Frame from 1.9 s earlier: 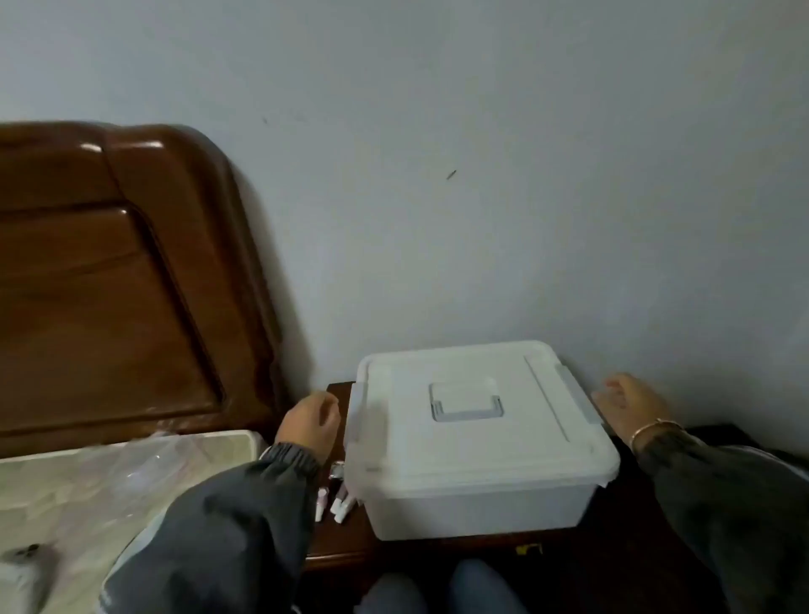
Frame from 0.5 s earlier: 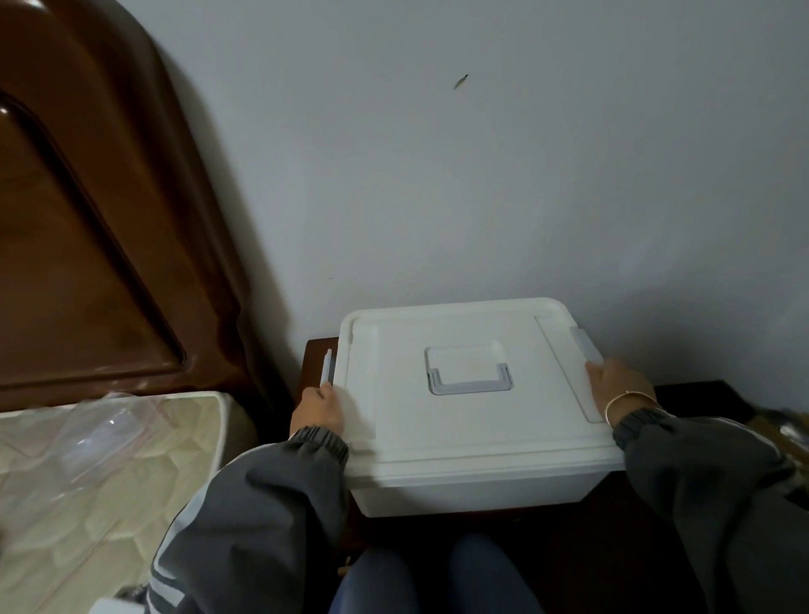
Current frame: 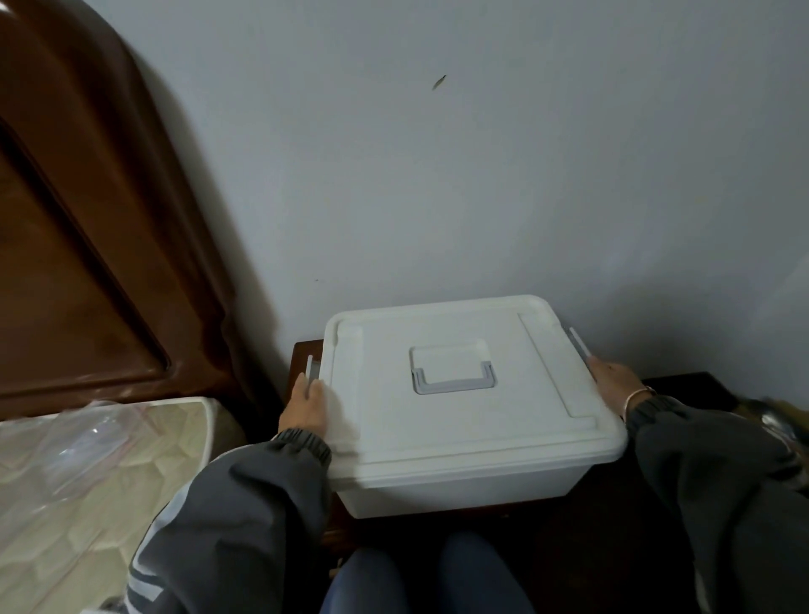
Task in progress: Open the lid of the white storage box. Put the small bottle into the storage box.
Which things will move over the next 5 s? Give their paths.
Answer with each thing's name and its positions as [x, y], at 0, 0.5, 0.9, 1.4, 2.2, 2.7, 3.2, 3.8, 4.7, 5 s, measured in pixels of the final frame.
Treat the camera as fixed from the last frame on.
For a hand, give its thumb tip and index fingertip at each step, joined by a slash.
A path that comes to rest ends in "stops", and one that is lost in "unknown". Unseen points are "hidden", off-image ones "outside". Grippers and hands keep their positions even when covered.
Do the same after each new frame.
white storage box lid: [458, 376] [458, 376] [459, 373] [452, 235] [435, 245] [431, 279] stops
left hand: [313, 383]/[300, 374] [328, 384]/[324, 385] [330, 364]/[328, 375] [302, 246]/[322, 246] [330, 232]/[346, 229] [328, 264]/[341, 266] [327, 268]/[343, 269] [267, 279]/[268, 269] [251, 533]/[249, 504] [281, 497]/[269, 478]
right hand: [587, 357]/[585, 382] [577, 355]/[575, 372] [572, 347]/[559, 365] [599, 226]/[588, 228] [538, 228]/[538, 236] [535, 245]/[514, 261] [526, 249]/[512, 268] [514, 245]/[508, 235] [306, 541]/[295, 516] [317, 506]/[301, 462]

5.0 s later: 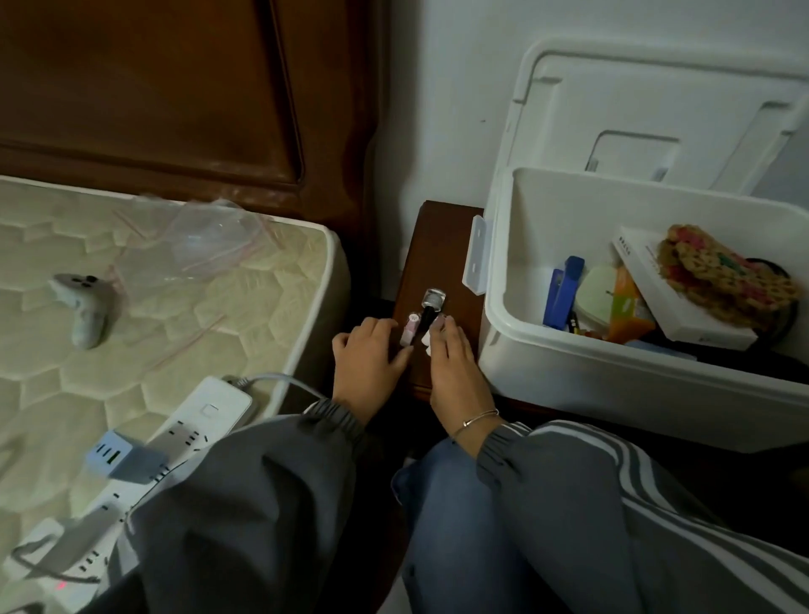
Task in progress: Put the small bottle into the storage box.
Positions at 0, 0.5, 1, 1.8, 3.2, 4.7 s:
pink nail polish bottle: [410, 329] [406, 328] [376, 311] [555, 239] hidden [507, 251]
clear white-capped nail polish bottle: [439, 347] [428, 357] [408, 374] [701, 228] [667, 208] [522, 250]
left hand: [407, 342]/[395, 321] [398, 329]/[392, 329] [366, 315]/[364, 322] [549, 227]/[545, 234] [511, 241]/[509, 235] [511, 186]/[516, 204]
right hand: [443, 364]/[437, 313] [434, 374]/[436, 349] [411, 391]/[420, 381] [699, 220]/[680, 214] [664, 199]/[669, 197] [525, 244]/[523, 243]

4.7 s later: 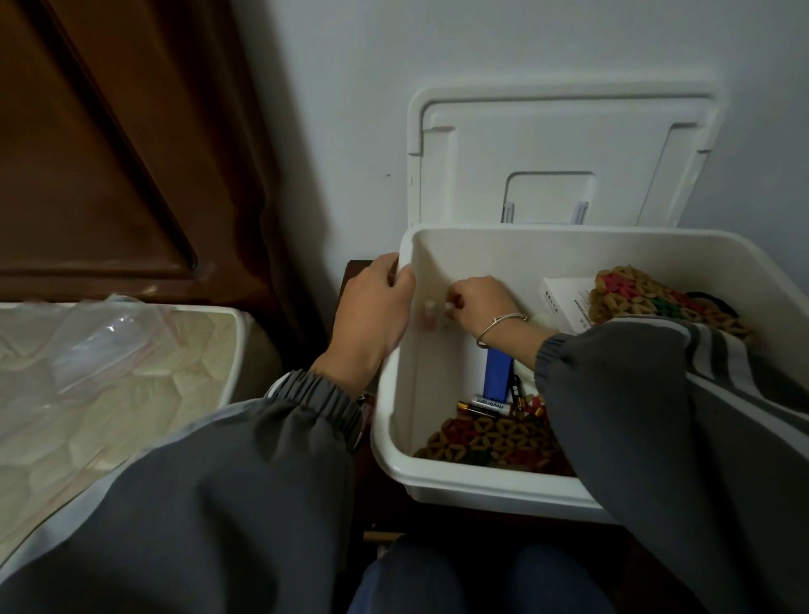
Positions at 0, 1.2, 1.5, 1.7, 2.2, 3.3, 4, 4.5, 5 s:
black-capped nail polish bottle: [353, 395] [353, 395] [353, 395] [353, 395] [353, 395] [230, 460] [240, 412] [409, 341] [489, 309]
mauve nail polish bottle: [357, 427] [357, 427] [357, 427] [357, 427] hidden [343, 472] [420, 401] [523, 299] [568, 262]
left hand: [404, 260]/[417, 276] [346, 297]/[343, 277] [268, 448]/[269, 410] [262, 467]/[261, 426] [326, 421]/[331, 376] [238, 465]/[242, 438] [242, 397]/[268, 356] [425, 345]/[446, 333] [492, 293]/[491, 313]
right hand: [450, 305]/[450, 302] [463, 244]/[459, 247] [289, 515]/[285, 503] [303, 501]/[302, 484] [350, 462]/[358, 411] [347, 464]/[351, 443] [460, 350]/[384, 387] [530, 260]/[523, 294] [586, 228]/[571, 256]

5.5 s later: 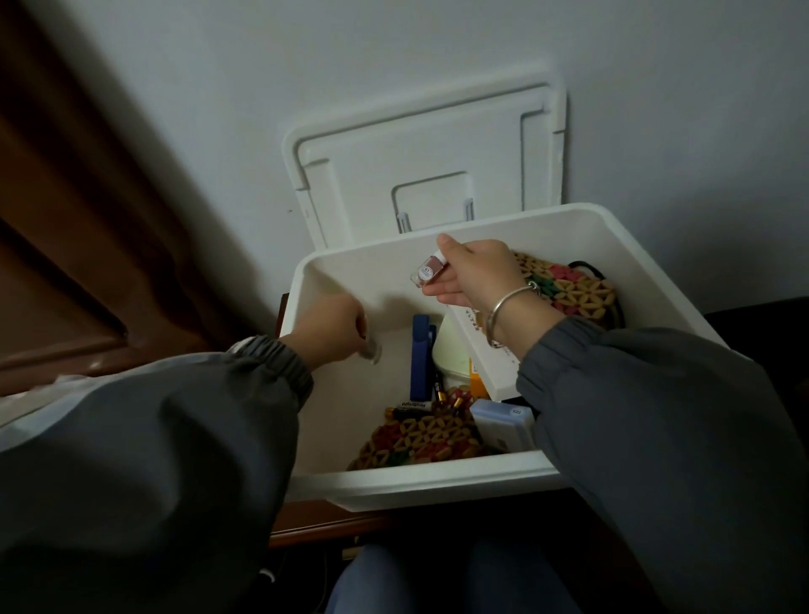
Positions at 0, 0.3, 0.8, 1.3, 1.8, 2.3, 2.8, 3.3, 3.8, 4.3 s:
black-capped nail polish bottle: [369, 348] [369, 339] [361, 336] [354, 353] [345, 345] stops
mauve nail polish bottle: [431, 267] [428, 266] [426, 266] [428, 265] [426, 276] [359, 333] [362, 336] [361, 342] stops
left hand: [369, 344]/[358, 343] [361, 325]/[368, 326] [352, 334]/[349, 327] [345, 340]/[345, 331] [327, 277]/[322, 264] [290, 295]/[301, 312] stops
right hand: [439, 235]/[431, 268] [437, 233]/[429, 263] [436, 231]/[427, 262] [437, 230]/[429, 262] [429, 244]/[425, 273] [355, 319]/[366, 323] [365, 326]/[371, 325] [361, 332]/[364, 326] [361, 330]/[364, 328] [360, 325]/[364, 319]

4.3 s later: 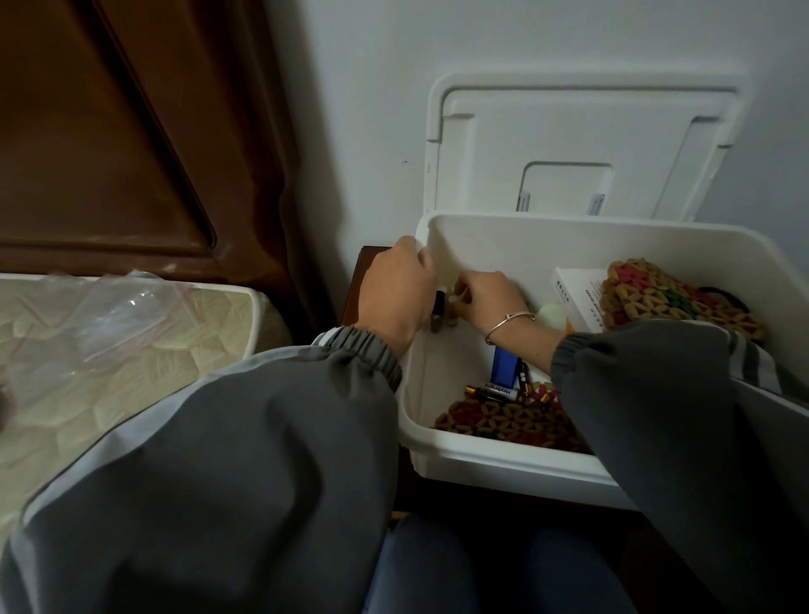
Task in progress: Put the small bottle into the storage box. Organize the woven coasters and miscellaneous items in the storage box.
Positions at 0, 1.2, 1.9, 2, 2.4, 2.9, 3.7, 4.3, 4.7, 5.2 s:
white storage box: [597, 358] [589, 398] [518, 427] [511, 424] [505, 423] [513, 422] stops
mauve nail polish bottle: [453, 311] [378, 352] [378, 352] [378, 352] [378, 352] [378, 352] [378, 352] [378, 352] [378, 352] hidden
woven flower coaster: [674, 297] [674, 297] [674, 297] [674, 297] [674, 297] [674, 297] [553, 340] [569, 308] [588, 296] [469, 326]
white and green medicine box: [582, 296] [582, 296] [582, 296] [582, 296] [516, 378] [502, 359] [501, 363] [508, 367] [480, 422] [442, 468]
left hand: [415, 243]/[417, 264] [387, 358]/[380, 321] [324, 410]/[295, 354] [357, 405]/[331, 347] [548, 396]/[505, 369] [499, 373]/[507, 383] [490, 378]/[487, 376] [492, 372]/[490, 372] [492, 299]/[491, 302] [454, 350]/[467, 325]
right hand: [456, 296]/[458, 291] outside [741, 426]/[745, 401] [739, 421]/[742, 392] [742, 423]/[741, 389] [744, 412]/[767, 381] [545, 421]/[552, 340] [617, 350]/[619, 326] [684, 312]/[669, 288] [534, 313]/[508, 303]

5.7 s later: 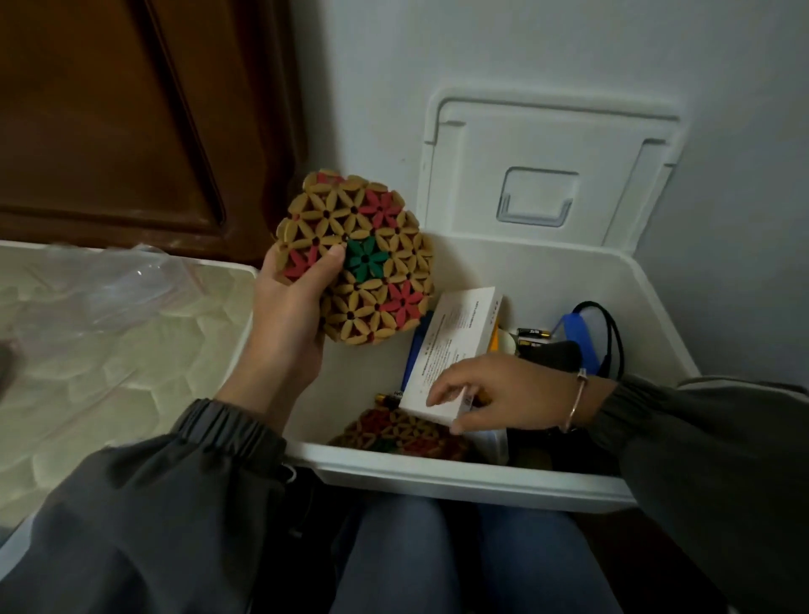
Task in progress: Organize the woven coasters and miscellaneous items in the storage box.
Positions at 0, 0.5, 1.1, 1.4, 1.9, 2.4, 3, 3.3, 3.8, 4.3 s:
woven flower coaster: [356, 258] [344, 258] [340, 258] [392, 286] [460, 311] [395, 291] [367, 280] [368, 279] [373, 279] [374, 284]
woven flower coaster: [398, 436] [389, 441] [486, 332] [533, 240] [472, 297] [401, 279] [371, 269] [373, 267] [377, 269] [378, 273]
woven flower coaster: hidden hidden [455, 450] [455, 450] [455, 450] [455, 450] [455, 450] [455, 450] [457, 441] [448, 434]
small pale blue box: [490, 444] [490, 444] [490, 444] [490, 444] [490, 444] [490, 444] [481, 412] [538, 309] [530, 325] [530, 325]
left hand: [342, 252]/[316, 229] [330, 251]/[315, 228] [328, 247]/[315, 228] [378, 265]/[377, 247] [393, 253]/[451, 277] [381, 280]/[393, 259] [352, 272]/[356, 250] [352, 272]/[354, 249] [358, 273]/[361, 250] [360, 276]/[364, 254]
right hand: [446, 424]/[427, 398] [438, 441]/[407, 430] [500, 284]/[488, 299] [583, 208]/[525, 204] [522, 249]/[503, 251] [495, 306]/[490, 292] [477, 400]/[502, 406] [548, 299]/[570, 305] [496, 455]/[480, 443] [483, 439]/[492, 439]

